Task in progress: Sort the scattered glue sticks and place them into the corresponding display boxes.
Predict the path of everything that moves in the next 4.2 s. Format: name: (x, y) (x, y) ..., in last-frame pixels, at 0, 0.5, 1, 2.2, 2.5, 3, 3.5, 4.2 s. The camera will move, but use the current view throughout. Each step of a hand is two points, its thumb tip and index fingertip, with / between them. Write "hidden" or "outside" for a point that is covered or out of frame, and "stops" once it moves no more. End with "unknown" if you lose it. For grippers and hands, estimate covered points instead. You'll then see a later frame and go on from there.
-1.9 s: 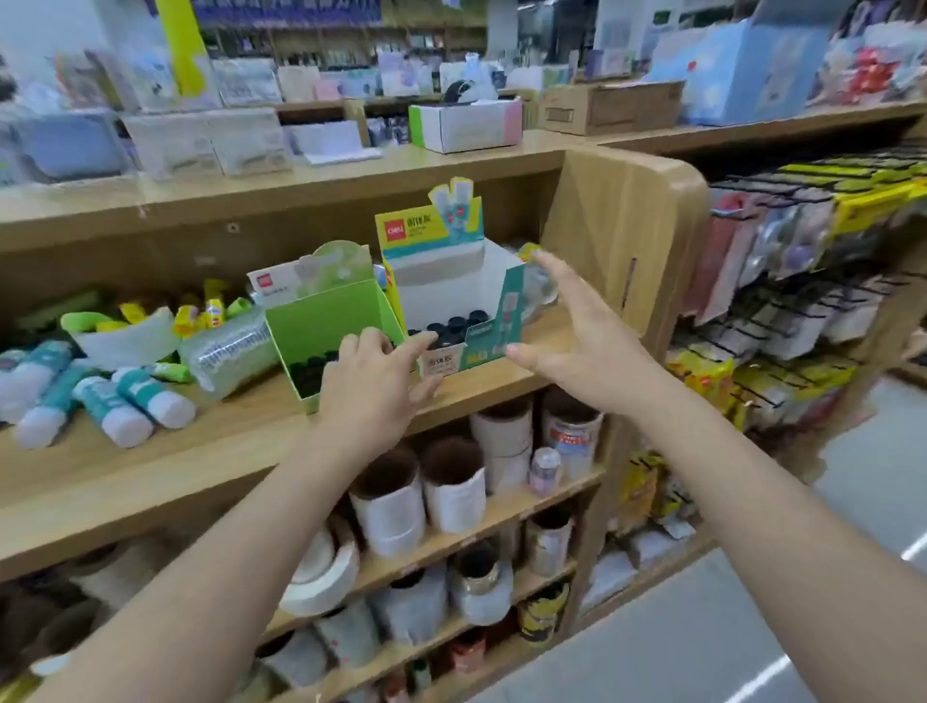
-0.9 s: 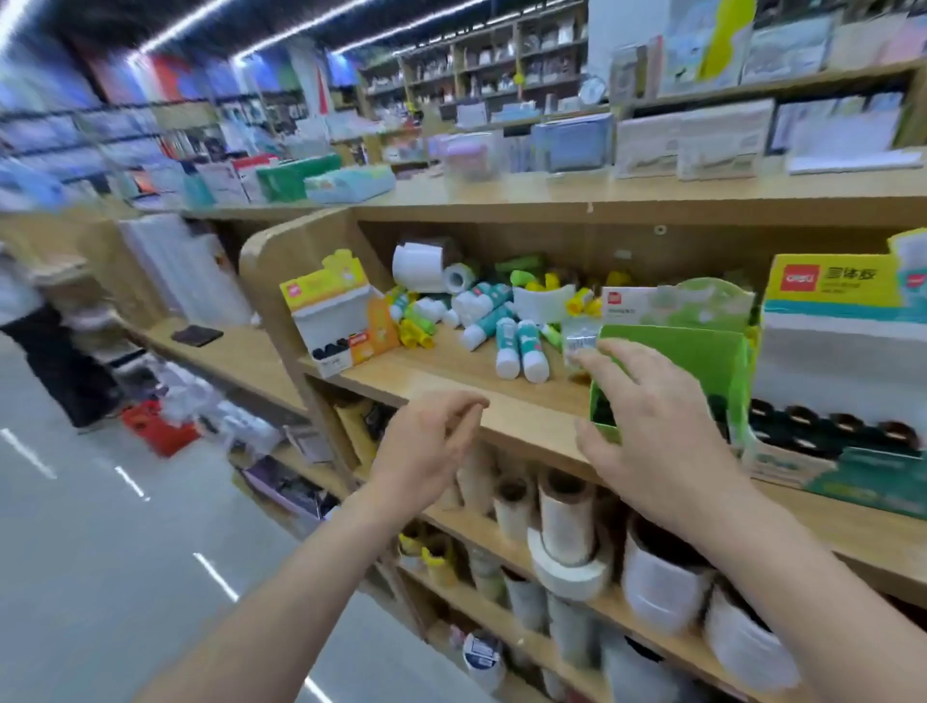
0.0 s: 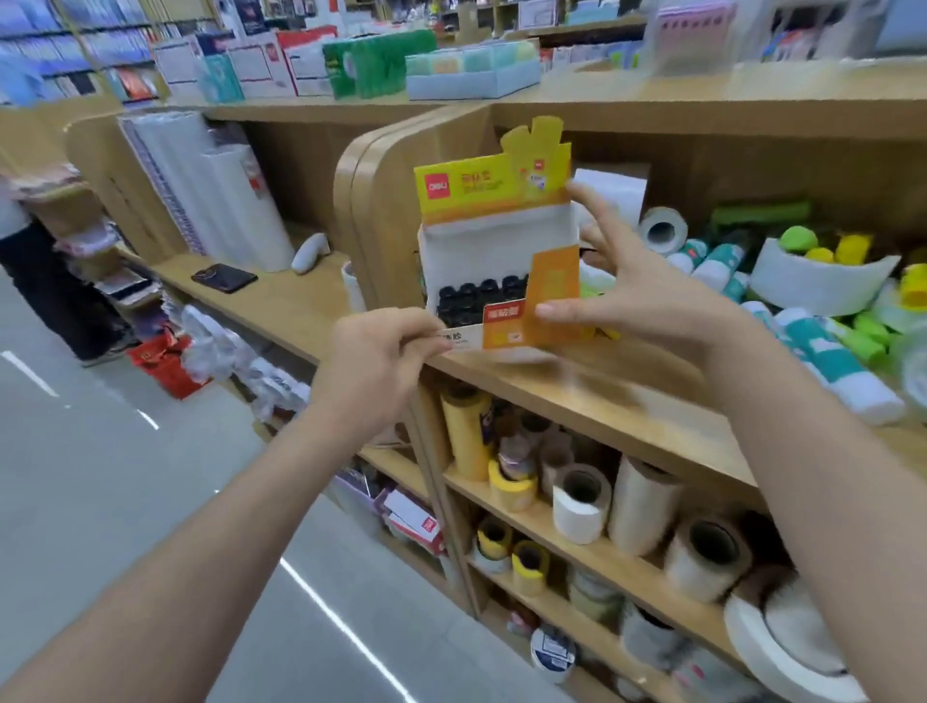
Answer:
orange and yellow display box: (500, 254) (677, 248) (699, 314) (671, 301) (671, 301) (671, 301) (671, 301) (683, 301)
large teal and white glue stick: hidden (447, 276) (447, 276) (447, 276) (454, 262) (492, 267) (482, 252) (721, 482)
small yellow glue stick: hidden hidden hidden hidden hidden (540, 284) (544, 287) (913, 507)
small yellow glue stick: hidden hidden hidden hidden hidden (496, 273) (564, 338) (790, 553)
left hand: (446, 336)/(452, 331) (539, 330)/(556, 277) (587, 314)/(589, 288) (469, 356)/(480, 319) (457, 306)/(478, 270) (498, 286)/(509, 278) (480, 324)/(537, 274) (654, 370)/(685, 340)
right hand: (528, 307)/(557, 178) (672, 312)/(756, 170) (680, 383)/(823, 255) (490, 304)/(516, 271) (518, 358)/(533, 319) (530, 301)/(533, 292) (508, 268)/(509, 274) (822, 431)/(811, 440)

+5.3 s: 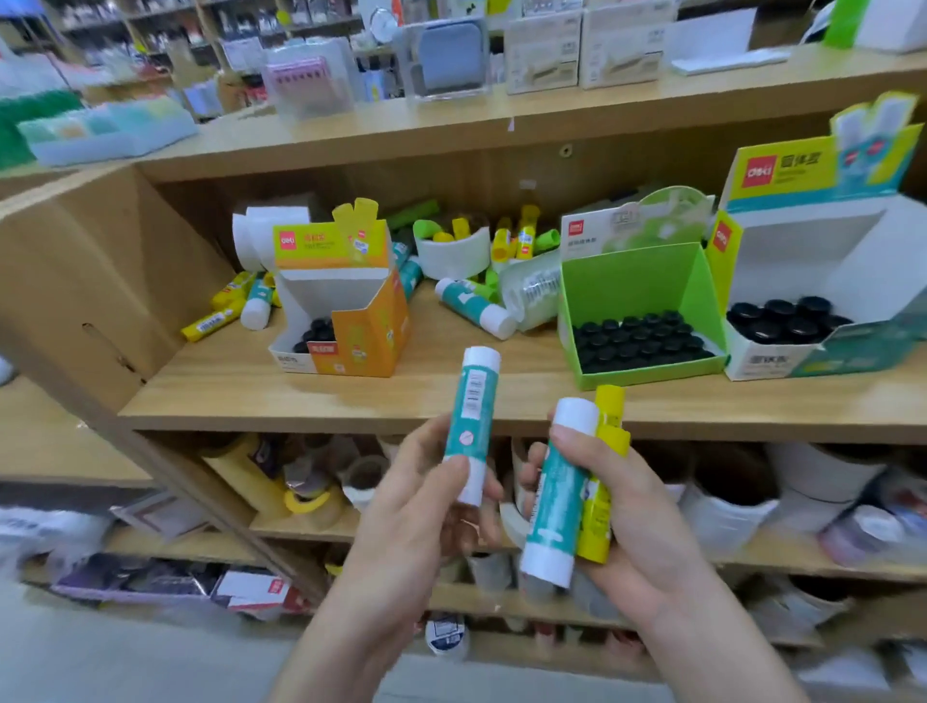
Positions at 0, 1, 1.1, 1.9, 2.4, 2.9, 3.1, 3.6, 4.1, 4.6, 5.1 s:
large teal and white glue stick: (559, 490) (545, 618) (595, 622) (750, 418) (602, 352) (528, 322) (546, 319) (541, 297) (538, 290) (538, 293) (549, 309)
large teal and white glue stick: (472, 423) (476, 618) (520, 606) (713, 428) (559, 345) (486, 320) (504, 315) (504, 279) (502, 266) (499, 268) (502, 290)
small yellow glue stick: (607, 413) (763, 630) (782, 617) (853, 400) (745, 358) (719, 316) (721, 273) (609, 255) (582, 267) (586, 292) (680, 297)
small yellow glue stick: (600, 496) outside outside (859, 489) (805, 370) (742, 354) (742, 303) (639, 274) (620, 276) (620, 297) (694, 342)
small green glue stick: hidden (682, 637) (705, 621) (757, 390) (669, 379) (617, 321) (635, 311) (596, 292) (582, 283) (569, 275) (575, 295)
left hand: (462, 451)/(472, 412) outside/(594, 641) outside/(665, 663) (887, 470)/(781, 410) (679, 373)/(635, 350) (585, 336)/(572, 311) (611, 323)/(576, 320) (568, 305)/(554, 270) (568, 299)/(551, 265) (567, 297)/(555, 265) (563, 297)/(581, 291)
right hand: (541, 439)/(540, 431) (720, 597)/(654, 530) (745, 596)/(673, 524) (830, 380)/(747, 378) (721, 379)/(726, 389) (694, 303)/(659, 279) (673, 282)/(657, 284) (587, 288)/(601, 257) (588, 274)/(579, 260) (598, 308)/(564, 256) (676, 258)/(627, 286)

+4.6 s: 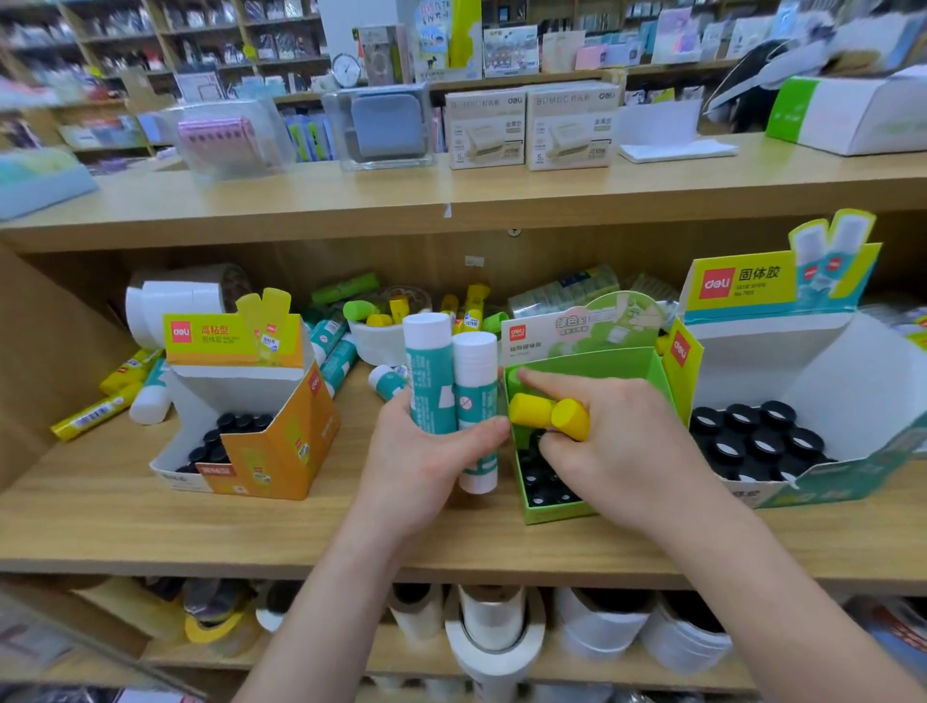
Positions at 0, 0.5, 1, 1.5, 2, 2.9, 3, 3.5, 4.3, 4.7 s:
large teal and white glue stick: (477, 410) (484, 450) (543, 514) (299, 543) (335, 436) (873, 464) (837, 452) (869, 380) (919, 337) (864, 364)
large teal and white glue stick: (430, 384) (424, 435) (506, 517) (247, 558) (263, 433) (675, 436) (683, 410) (792, 297) (866, 395) (830, 404)
small yellow glue stick: (532, 412) (637, 457) (651, 539) (376, 595) (368, 546) outside outside outside outside (915, 242)
small yellow glue stick: (571, 420) (657, 520) (696, 569) (416, 610) (406, 559) outside outside outside outside (917, 302)
small green glue stick: (514, 383) (522, 406) stops
left hand: (508, 424)/(496, 378) (500, 440)/(521, 435) (598, 544)/(565, 516) (328, 554)/(345, 581) (339, 448)/(361, 433) (783, 462)/(745, 408) (813, 450)/(756, 389) (878, 317)/(837, 300) outside/(849, 403) (900, 424)/(798, 428)
right hand: (545, 433)/(507, 365) (631, 405)/(574, 438) (604, 508)/(591, 450) (328, 548)/(316, 526) (301, 521)/(320, 451) outside outside outside (925, 332)/outside (858, 340)/(833, 307)

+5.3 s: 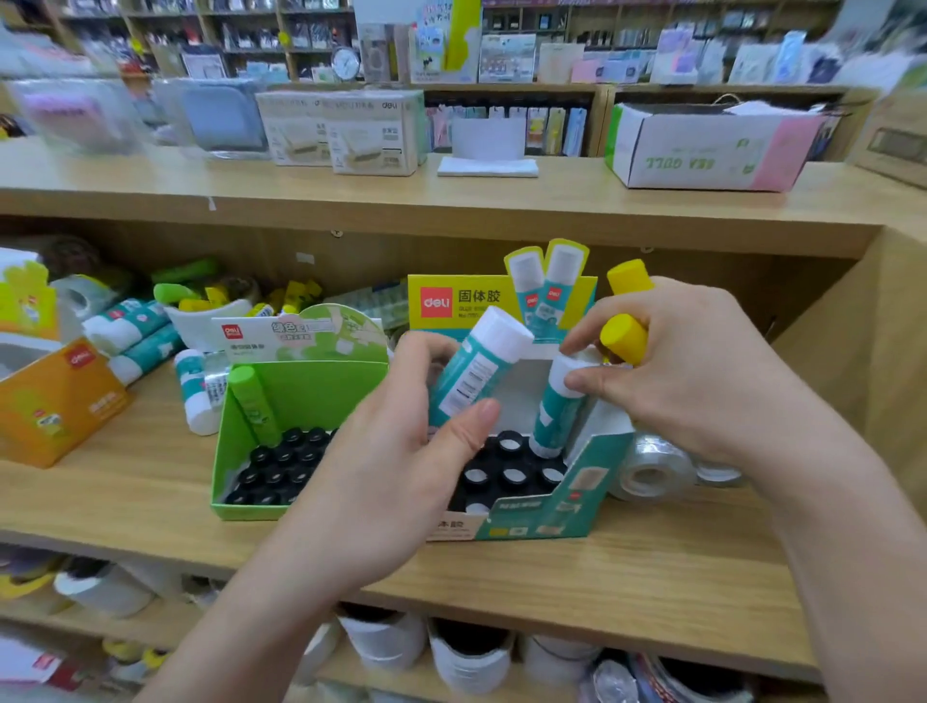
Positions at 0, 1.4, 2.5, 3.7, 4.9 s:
large teal and white glue stick: (562, 401) (563, 401) (588, 407) (579, 404) (391, 508)
large teal and white glue stick: (475, 370) (519, 394) (515, 342) (526, 410) (349, 503)
small yellow glue stick: (630, 280) (634, 318) (661, 297) (627, 314) (104, 665)
small yellow glue stick: (626, 339) (657, 380) (686, 362) (654, 377) (176, 537)
left hand: (498, 402)/(487, 370) (528, 383)/(516, 349) (515, 346)/(483, 309) (518, 380)/(513, 346) outside/(126, 644)
right hand: (554, 377)/(560, 356) (590, 366)/(560, 348) (586, 324)/(592, 310) (581, 357)/(557, 353) (60, 515)/(58, 577)

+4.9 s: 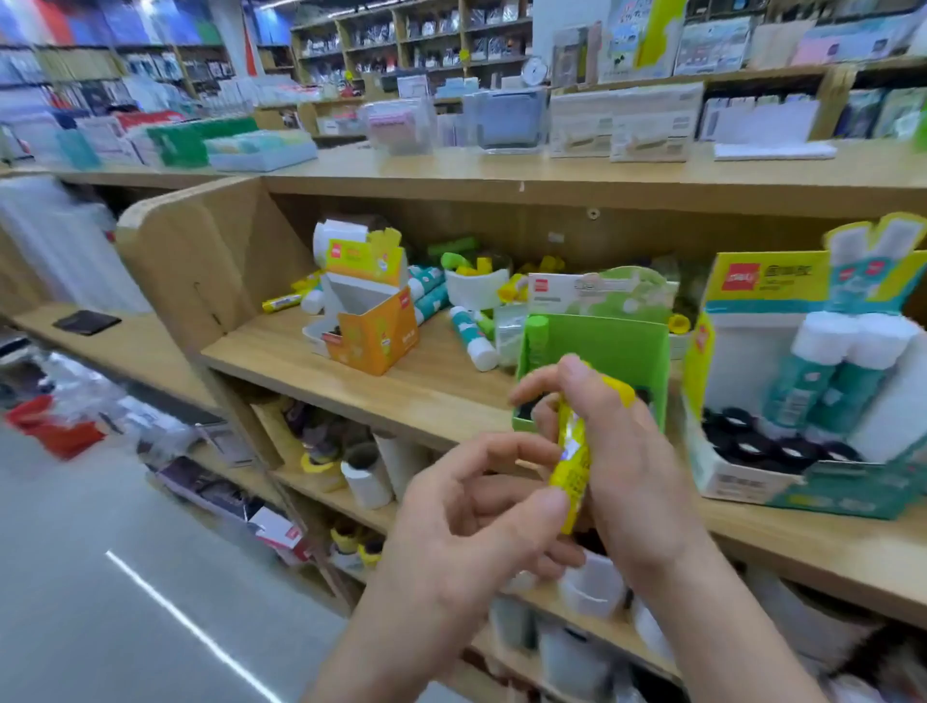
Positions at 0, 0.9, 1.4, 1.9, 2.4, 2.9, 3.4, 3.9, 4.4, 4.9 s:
orange and yellow display box: (365, 307) (365, 307) (350, 308) (323, 303) (323, 303) (323, 303) (323, 303) (326, 308) (317, 304) (310, 303)
small yellow glue stick: (572, 464) (319, 342) (300, 315) (287, 273) (323, 290) (331, 300) (339, 296) (338, 301) (320, 303) (300, 303)
small yellow glue stick: (616, 394) (441, 347) (410, 332) (381, 286) (363, 282) (369, 311) (371, 312) (364, 313) (355, 316) (272, 291)
left hand: (579, 513)/(569, 460) (328, 340)/(331, 335) (308, 316)/(306, 314) (279, 273)/(281, 233) (313, 274)/(329, 253) (328, 280)/(323, 273) (338, 288)/(335, 270) (331, 288)/(333, 277) (317, 287)/(317, 277) (297, 289)/(304, 267)
right hand: (559, 362)/(515, 412) (393, 329)/(381, 271) (334, 305)/(362, 313) (338, 250)/(336, 242) (318, 257)/(321, 242) (334, 278)/(338, 266) (339, 279)/(342, 272) (328, 270)/(332, 274) (320, 275)/(320, 279) (316, 262)/(315, 214)

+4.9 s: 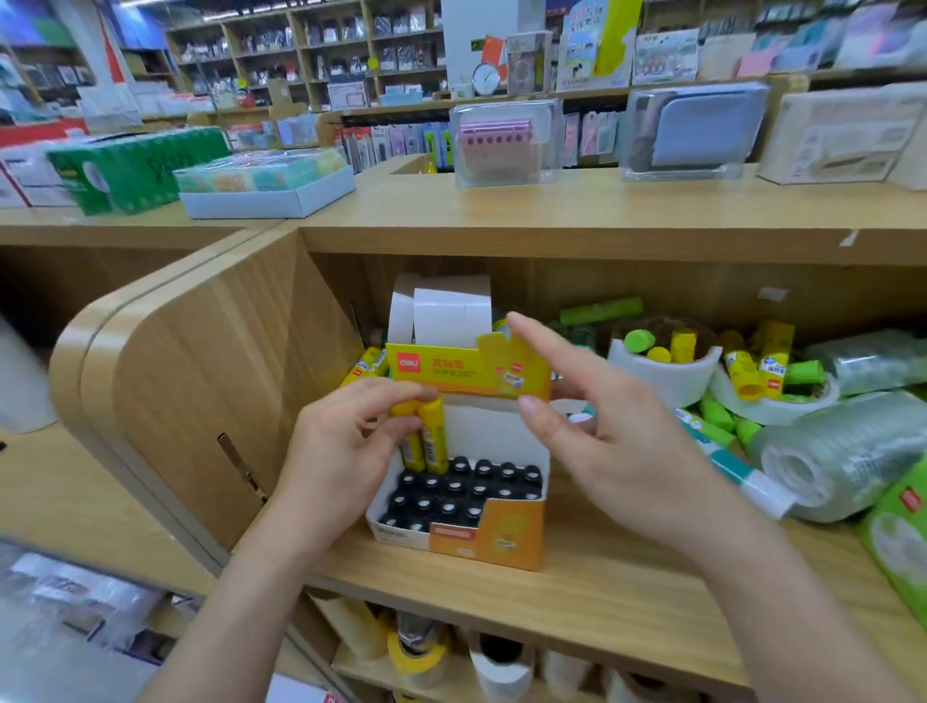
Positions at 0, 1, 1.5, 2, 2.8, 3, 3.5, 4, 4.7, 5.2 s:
orange and yellow display box: (463, 449) (370, 431) stops
small yellow glue stick: (408, 435) (323, 414) stops
large teal and white glue stick: (731, 467) (731, 467) (764, 471) (756, 418) (913, 498) outside outside outside outside (907, 589)
large teal and white glue stick: hidden (592, 417) (592, 417) (619, 441) (736, 414) (772, 419) (779, 405) (876, 459) (780, 534) (750, 474)
small green glue stick: (639, 342) (639, 342) (639, 342) (639, 342) (639, 342) (648, 342) (640, 406) (611, 452) hidden hidden
white tape roll: (663, 370) (663, 370) (663, 370) (663, 370) (663, 370) (663, 370) (663, 370) (663, 370) (689, 374) (581, 346)
left hand: (410, 416)/(433, 383) (488, 496)/(525, 462) (574, 448)/(570, 368) (671, 454)/(651, 411) (664, 339)/(662, 326) (664, 332)/(659, 301) (632, 359)/(600, 398) (649, 443)/(683, 452) (658, 391)/(693, 309) (564, 418)/(587, 371)
right hand: (516, 396)/(503, 307) (541, 442)/(550, 350) (613, 463)/(601, 433) (719, 391)/(735, 358) (706, 437)/(771, 397) (746, 452)/(780, 411) (791, 451)/(738, 417) outside/(851, 477) (789, 549)/(780, 522) (755, 478)/(745, 468)

